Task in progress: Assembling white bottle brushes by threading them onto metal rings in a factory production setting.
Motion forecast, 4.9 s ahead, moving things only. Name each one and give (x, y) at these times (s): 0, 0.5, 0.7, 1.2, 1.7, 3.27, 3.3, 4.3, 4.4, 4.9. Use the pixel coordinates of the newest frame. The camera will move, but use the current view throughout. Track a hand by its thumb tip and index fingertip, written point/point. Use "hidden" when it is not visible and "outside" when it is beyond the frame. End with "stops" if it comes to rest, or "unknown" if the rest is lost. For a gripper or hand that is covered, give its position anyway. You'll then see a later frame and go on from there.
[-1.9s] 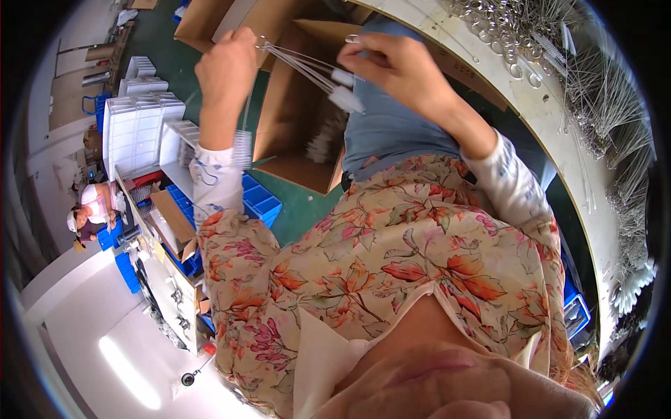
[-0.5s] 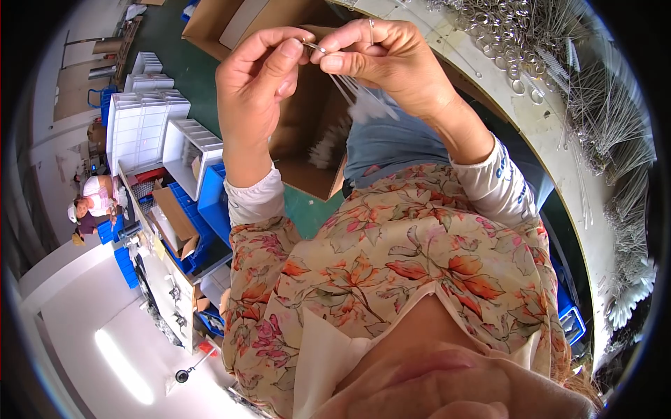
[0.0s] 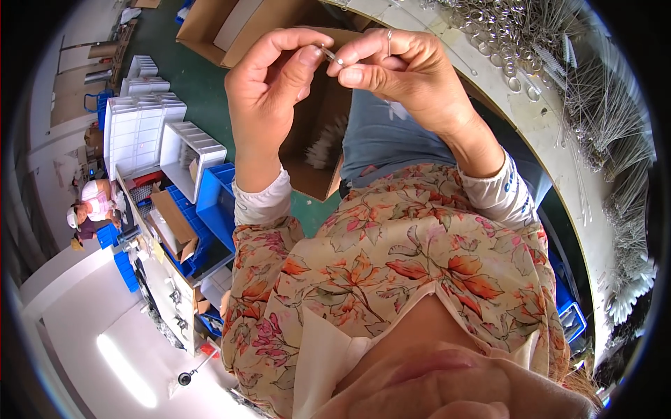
bunch of white bottle brushes on a metal ring: (369, 92) (346, 79) (351, 59) (347, 74) (371, 72) (377, 76) (377, 73) (501, 130) (486, 153) (538, 124)
left hand: (313, 53)/(319, 45) (325, 40)/(322, 32) (329, 44)/(332, 37) (324, 37)/(326, 27) (326, 35)/(327, 24) (371, 58)/(368, 46) (367, 55)/(365, 45) (398, 120)/(398, 130) (405, 148)/(402, 162) (494, 101)/(491, 95)
right hand: (342, 73)/(334, 65) (349, 67)/(349, 54) (353, 72)/(351, 57) (366, 58)/(363, 32) (394, 32)/(368, 4) (395, 42)/(389, 47) (394, 43)/(389, 47) (432, 134)/(423, 123) (429, 180)/(409, 175) (536, 131)/(535, 131)

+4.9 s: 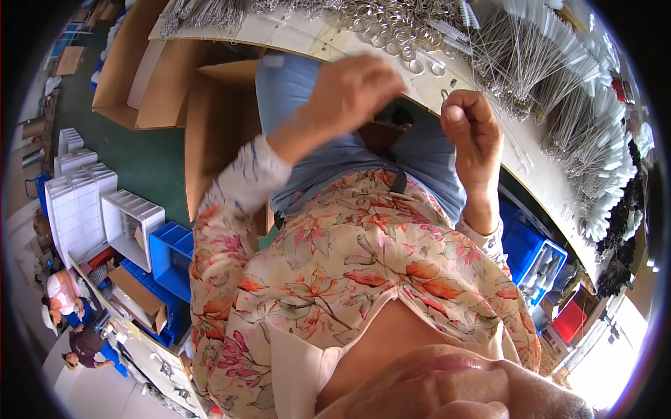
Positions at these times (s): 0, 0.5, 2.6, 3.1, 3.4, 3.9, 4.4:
bunch of white bottle brushes on a metal ring: (446, 100) (360, 87) hidden hidden hidden hidden hidden
left hand: (396, 92)/(391, 87) (371, 105)/(382, 65) (277, 190)/(278, 191) (304, 171)/(306, 171) (293, 173)/(292, 173) (284, 158)/(284, 155) (295, 127)/(299, 128)
right hand: (445, 108)/(444, 107) (395, 91)/(371, 109) unknown

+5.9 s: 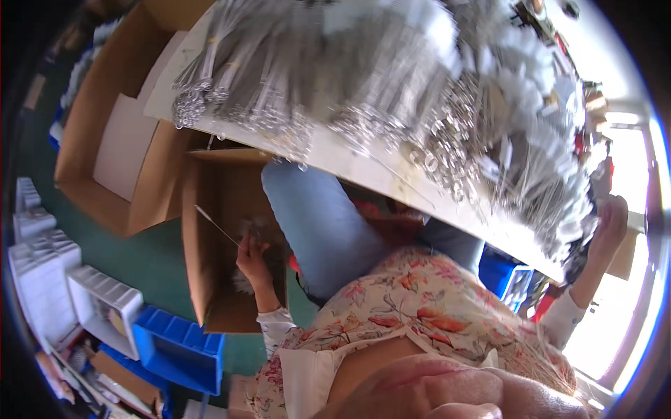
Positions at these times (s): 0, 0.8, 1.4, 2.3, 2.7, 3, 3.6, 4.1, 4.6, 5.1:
bunch of white bottle brushes on a metal ring: hidden (545, 216) (532, 197) (528, 198) (527, 192) (522, 183) (488, 165) (481, 164) (478, 167) (481, 169)
left hand: (270, 239)/(266, 229) (449, 102)/(446, 97) (493, 43)/(484, 44) (404, 183)/(410, 177) (529, 49)/(531, 50) (530, 148)/(512, 158) (486, 181)/(480, 177) (476, 180)/(472, 171) stops
right hand: (614, 202)/(612, 198) (525, 255)/(532, 256) (519, 246)/(524, 243) (517, 245)/(519, 240) (517, 255)/(522, 250) (511, 247)/(517, 244) (497, 181)/(489, 170) (491, 174)/(487, 166) (490, 170)/(479, 165) (496, 164)/(485, 160)

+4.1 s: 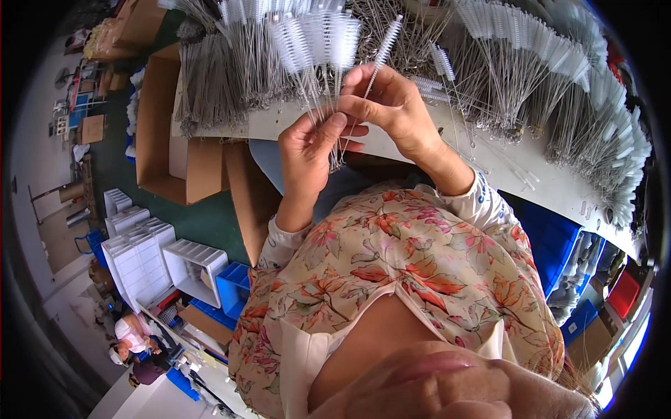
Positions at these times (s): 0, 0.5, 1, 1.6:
bunch of white bottle brushes on a metal ring: (329, 92) (341, 96) stops
right hand: (346, 100)/(345, 90) (356, 93)/(344, 93) (363, 80)/(349, 82) (341, 94)/(337, 88)

